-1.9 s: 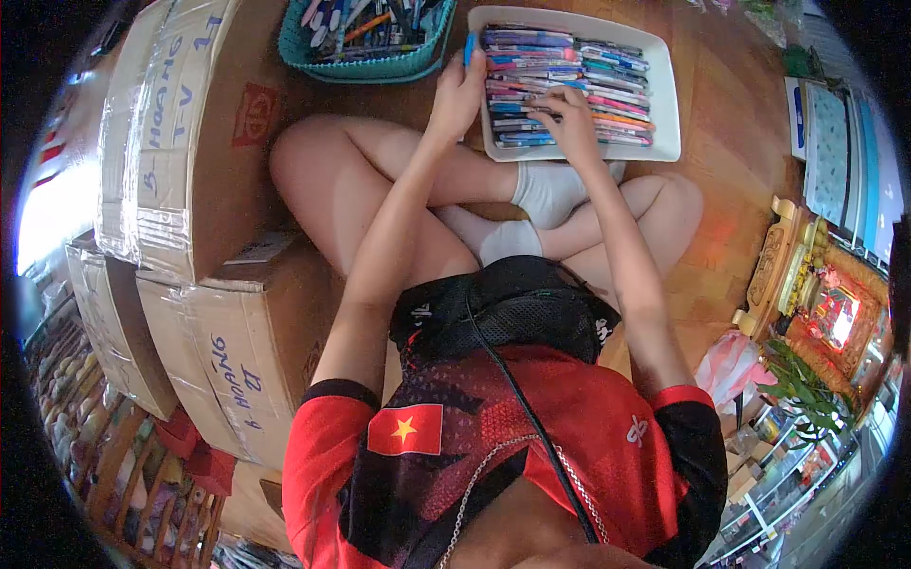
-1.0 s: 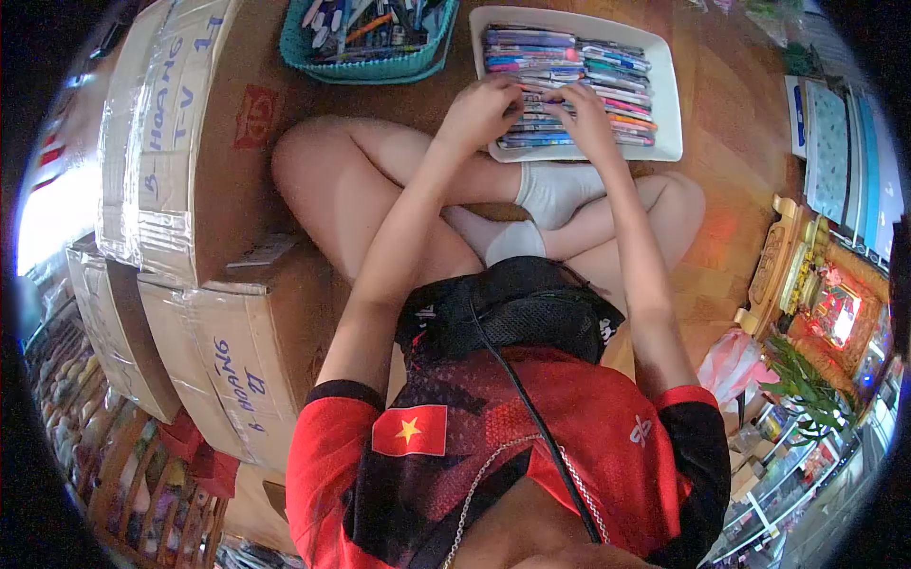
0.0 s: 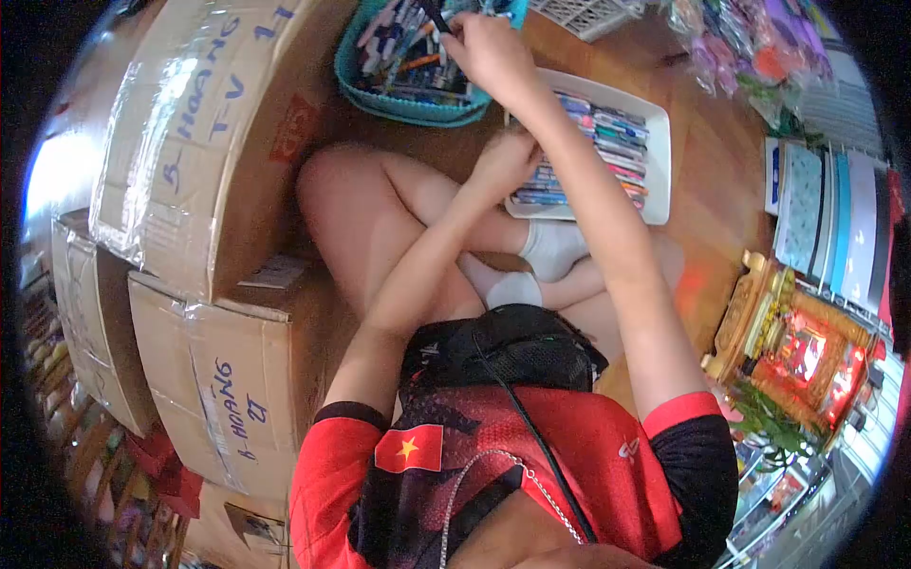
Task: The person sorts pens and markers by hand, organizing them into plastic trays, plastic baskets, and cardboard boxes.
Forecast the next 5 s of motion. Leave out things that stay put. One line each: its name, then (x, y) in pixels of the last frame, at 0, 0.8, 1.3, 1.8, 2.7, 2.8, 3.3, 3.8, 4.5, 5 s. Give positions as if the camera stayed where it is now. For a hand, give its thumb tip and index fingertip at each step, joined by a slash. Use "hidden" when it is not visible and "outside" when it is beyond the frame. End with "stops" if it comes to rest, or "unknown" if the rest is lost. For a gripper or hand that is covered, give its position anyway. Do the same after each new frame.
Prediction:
dark pen: (436, 18) (547, 182) hidden hidden hidden hidden hidden hidden hidden hidden
blue ballpoint pen: hidden hidden hidden hidden (424, 46) (444, 40) (570, 188) (553, 199) (551, 200) hidden
left hand: (543, 149)/(545, 138) (541, 155)/(541, 147) (537, 192)/(535, 180) (554, 179)/(553, 165) (548, 172)/(547, 165) (547, 167)/(546, 160) (558, 172)/(555, 168) (547, 176)/(547, 168) (532, 201)/(536, 191) (535, 197)/(532, 189)
right hand: (444, 43)/(459, 32) (565, 191)/(563, 181) (557, 93)/(556, 86) (429, 96)/(427, 83) (447, 54)/(472, 72) (491, 56)/(509, 74) (597, 208)/(587, 192) (591, 205)/(579, 188) (569, 190)/(570, 184) (561, 188)/(563, 180)

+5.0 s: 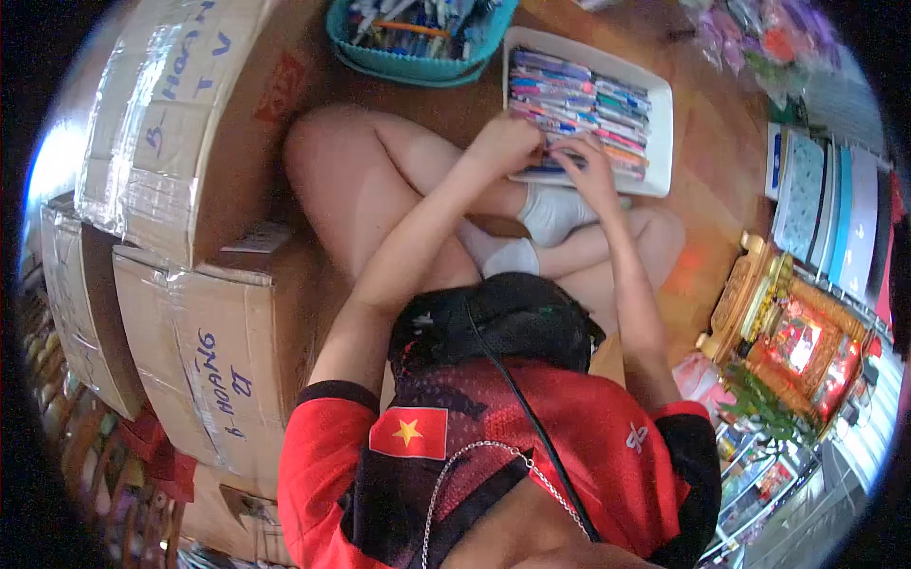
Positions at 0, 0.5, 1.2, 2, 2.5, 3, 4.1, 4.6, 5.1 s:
bunch of pink and blue pens: hidden hidden (386, 13) outside (545, 100) (562, 106) (566, 102) (553, 99) (572, 107)
left hand: (533, 161)/(530, 153) (534, 160)/(532, 152) (532, 159)/(532, 148) (531, 112)/(542, 108) (514, 80)/(524, 83) (532, 113)/(536, 107) (538, 106)/(545, 93) (534, 97)/(536, 82) (577, 139)/(588, 101)
right hand: (561, 152)/(563, 144) (433, 12)/outside (403, 3)/outside outside (556, 111)/(556, 92) (581, 121)/(590, 107) (604, 96)/(600, 86) (553, 86)/(554, 75) (679, 281)/(679, 273)

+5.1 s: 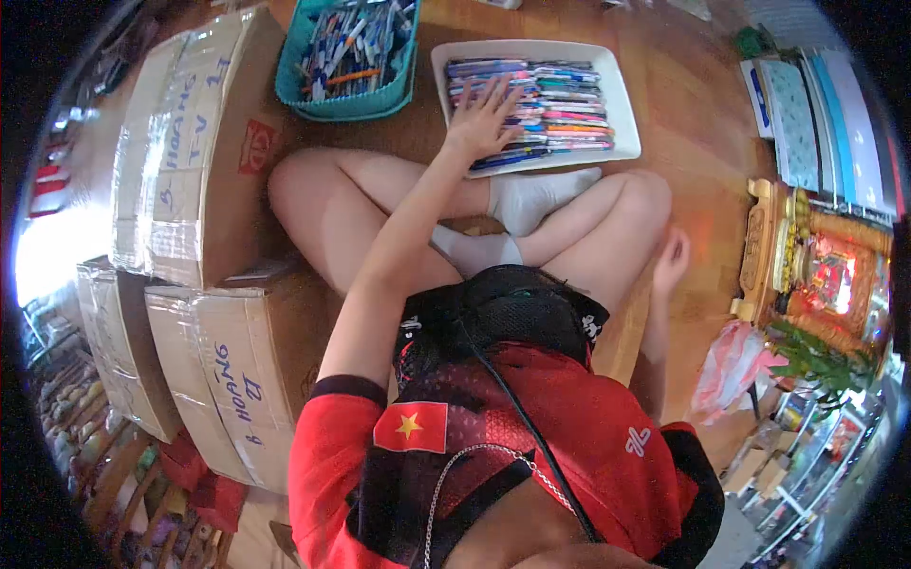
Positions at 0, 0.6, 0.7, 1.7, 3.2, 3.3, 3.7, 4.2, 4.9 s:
left hand: (520, 125)/(518, 87) (554, 96)/(555, 64) (612, 108)/(621, 86) (729, 332)/(723, 345) (693, 559)/(697, 543) outside outside outside (383, 546)/(392, 552)
right hand: (674, 236)/(673, 229) (596, 401)/(605, 396) (587, 397)/(600, 394) (579, 390)/(594, 386) (197, 157)/(226, 103) (220, 218)/(223, 184) outside outside (340, 520)/(327, 520)

